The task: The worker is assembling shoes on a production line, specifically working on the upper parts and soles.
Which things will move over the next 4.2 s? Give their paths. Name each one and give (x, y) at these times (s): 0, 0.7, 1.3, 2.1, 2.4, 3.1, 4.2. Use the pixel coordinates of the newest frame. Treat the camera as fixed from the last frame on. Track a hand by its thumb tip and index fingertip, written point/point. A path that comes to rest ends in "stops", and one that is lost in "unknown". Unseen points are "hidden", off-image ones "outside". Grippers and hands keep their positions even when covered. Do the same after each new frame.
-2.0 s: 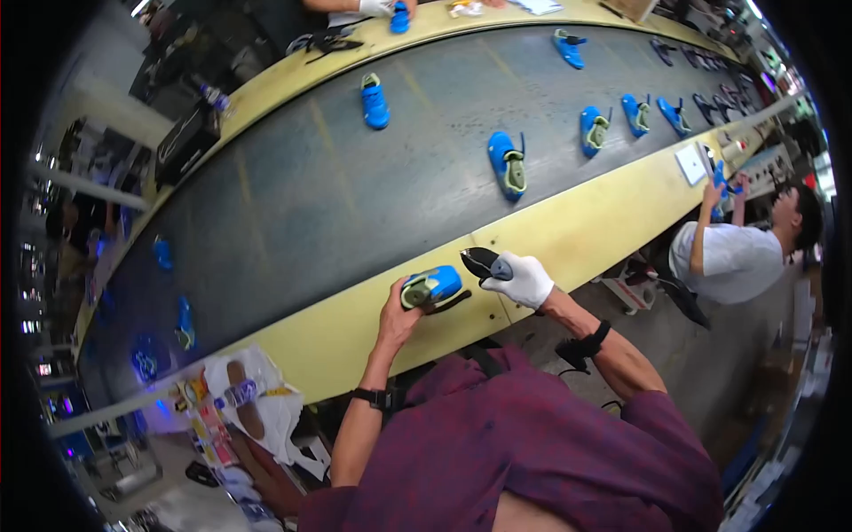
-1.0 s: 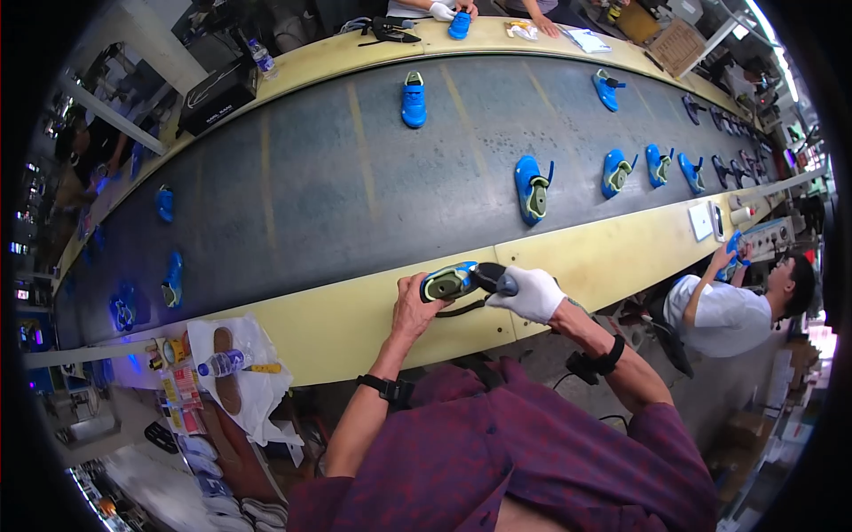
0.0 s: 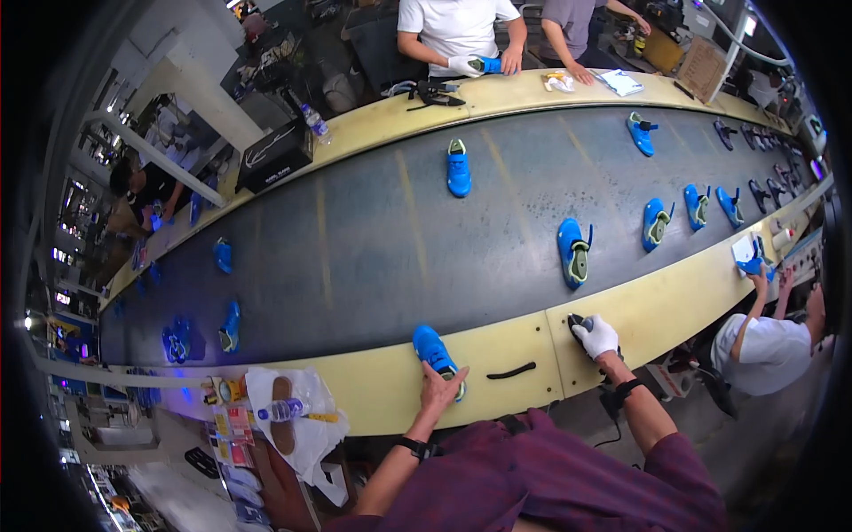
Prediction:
blue shoe with green lining: (438, 359) (388, 273) (390, 287) stops
black handheld tool with hoses: (586, 331) (586, 338) (587, 338) (591, 342) (594, 343) stops
left hand: (465, 370)/(426, 362) (388, 307)/(367, 289) (474, 365)/(461, 328) (499, 352)/(491, 305) (460, 381)/(433, 340) (465, 390)/(431, 347) unknown

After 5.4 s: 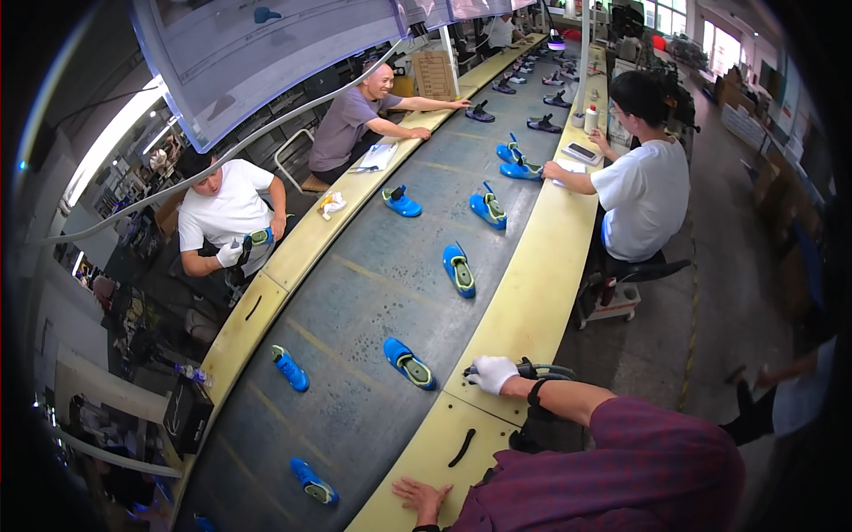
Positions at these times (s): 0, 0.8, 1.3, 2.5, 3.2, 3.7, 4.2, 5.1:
blue shoe with green lining: (410, 363) (410, 363) (410, 363) (405, 368) (426, 441) (441, 445) (445, 445) (432, 462)
right hand: (470, 378)/(480, 370) (475, 370)/(485, 364) (477, 367)/(487, 360) (413, 395)/(425, 373) (454, 465)/(451, 463) (442, 452)/(431, 448) (450, 451)/(434, 447) (451, 449)/(436, 452)

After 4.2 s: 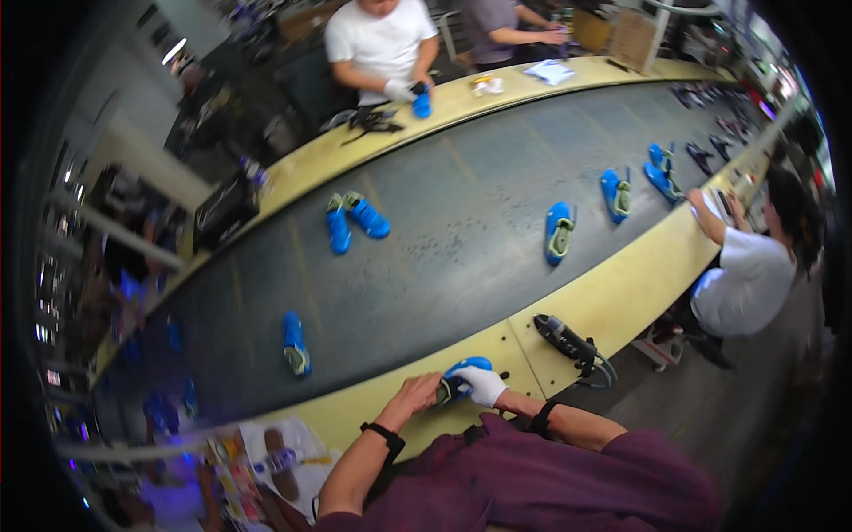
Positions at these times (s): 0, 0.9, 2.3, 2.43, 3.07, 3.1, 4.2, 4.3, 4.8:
black handheld tool with hoses: (567, 340) (567, 340) (567, 340) (567, 340) (567, 340) (567, 340) (567, 340) (559, 327) (526, 346)
blue shoe with green lining: (461, 379) (438, 389) (430, 390) (438, 386) (446, 378) (446, 378) (462, 369) stops
left hand: (436, 388)/(440, 381) (453, 420)/(439, 404) (441, 399)/(428, 385) (441, 399)/(428, 384) (447, 400)/(438, 381) (447, 400)/(439, 382) (458, 396)/(438, 376) (460, 390)/(440, 382) (456, 390)/(448, 377)
right hand: (461, 387)/(450, 375) (461, 385)/(445, 379) (451, 390)/(444, 380) (472, 392)/(458, 378) (450, 384)/(449, 380) (449, 383)/(448, 379) (543, 302)/(545, 289) (548, 311)/(553, 295) (509, 367)/(520, 354)

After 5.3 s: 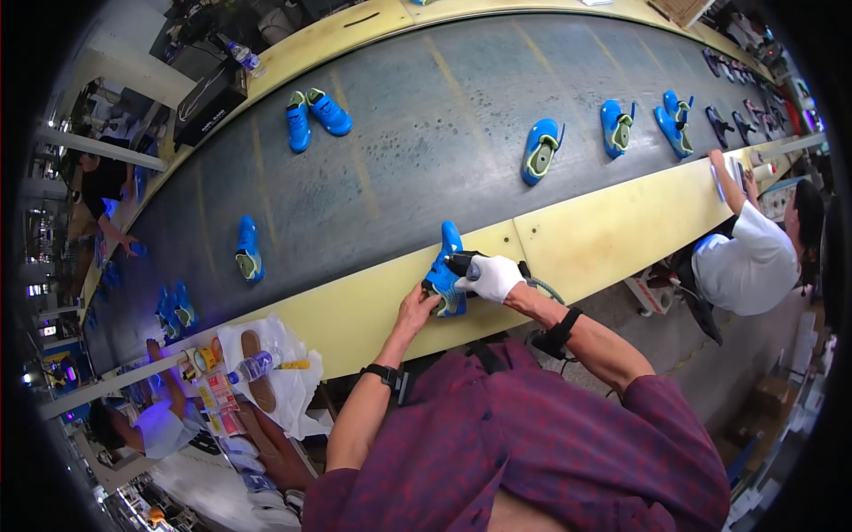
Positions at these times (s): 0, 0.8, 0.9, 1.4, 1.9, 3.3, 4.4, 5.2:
black handheld tool with hoses: (477, 266) (458, 289) (459, 300) (536, 241) (543, 238) (442, 277) (553, 246) (552, 243)
blue shoe with green lining: (447, 270) (439, 276) (433, 279) (452, 276) (452, 274) (407, 285) (391, 280) (309, 233)
left hand: (437, 295)/(435, 282) (436, 295)/(433, 279) (434, 300)/(430, 279) (473, 300)/(448, 271) (476, 289)/(485, 275) (421, 290)/(405, 263) (413, 285)/(379, 283) (409, 309)/(379, 281)
right hand: (457, 285)/(475, 278) (458, 308)/(466, 294) (461, 319)/(475, 306) (522, 241)/(534, 234) (532, 228)/(545, 224) (439, 300)/(459, 283) (544, 235)/(557, 230) (544, 230)/(551, 226)

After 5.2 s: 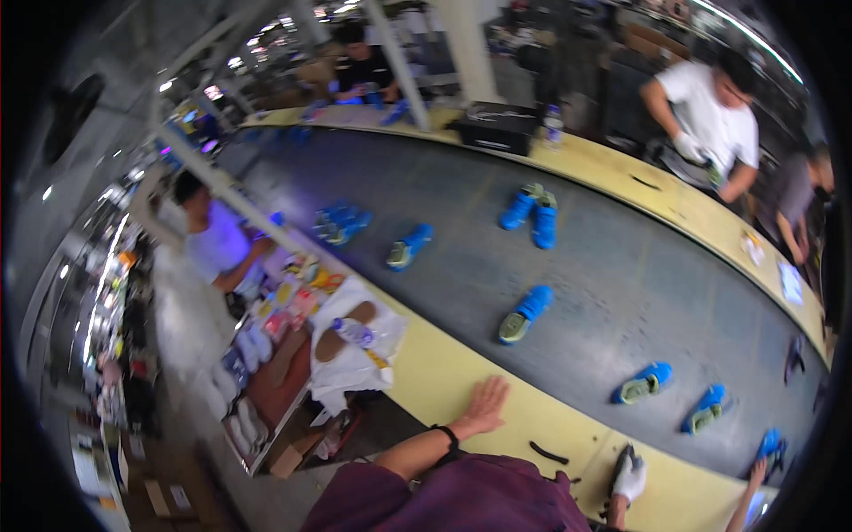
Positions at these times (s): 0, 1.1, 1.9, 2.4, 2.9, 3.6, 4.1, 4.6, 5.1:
blue shoe with green lining: (643, 383) (643, 383) (643, 383) (638, 380) (622, 402) (550, 440) (545, 440) stops
left hand: (502, 421)/(507, 384) (512, 428)/(516, 382) (486, 433)/(494, 385) (486, 436)/(493, 387) (542, 430)/(546, 389) (498, 431)/(525, 411) (514, 412)/(520, 406) (519, 402)/(518, 395) (504, 436)/(507, 420)
right hand: (628, 459)/(633, 460) (643, 405)/(641, 408) (620, 419)/(635, 419) (611, 379)/(619, 382) (589, 416)/(591, 402) (537, 437)/(529, 418) (528, 432)/(530, 418) (524, 430)/(523, 410) (515, 421)/(517, 398)

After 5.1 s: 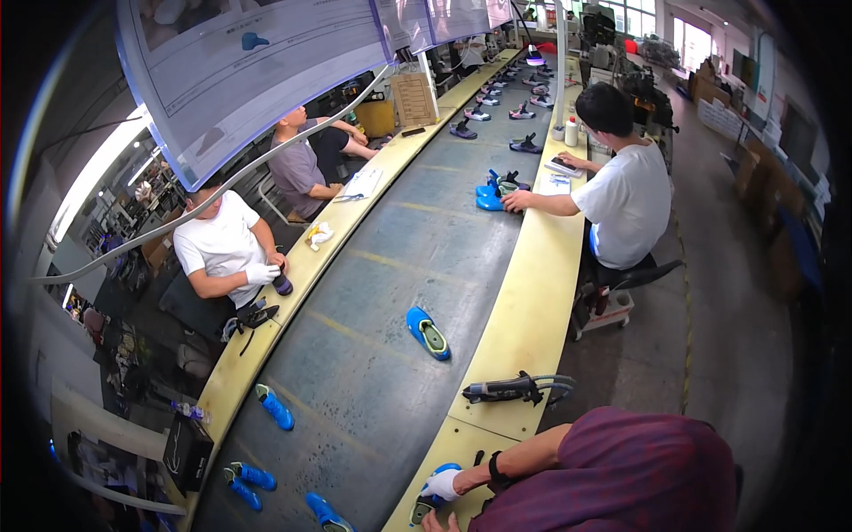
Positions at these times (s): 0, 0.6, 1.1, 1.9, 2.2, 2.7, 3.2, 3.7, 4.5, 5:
black handheld tool with hoses: (502, 390) (502, 390) (502, 390) (502, 390) (502, 390) (502, 390) (502, 390) (502, 390) (489, 417) (442, 478)
blue shoe with green lining: (435, 492) (437, 493) (439, 485) (445, 479) (453, 474) (438, 479) (440, 477) (452, 477) (423, 499) (408, 512)
left hand: (452, 513)/(439, 510) (454, 524)/(449, 510) (436, 509)/(418, 497) (445, 497)/(429, 492) (453, 497)/(436, 492) (451, 499)/(430, 491) (457, 498)/(435, 488) (459, 502)/(431, 494) (426, 511)/(426, 506) (425, 527)/(411, 521)
right hand: (446, 497)/(422, 497) (439, 501)/(430, 497) (432, 500)/(427, 498) (464, 499)/(453, 500) (452, 490)/(451, 484) (446, 486)/(453, 487) (435, 483)/(439, 480) (440, 494)/(437, 494) (462, 438)/(465, 429) (433, 504)/(436, 486)

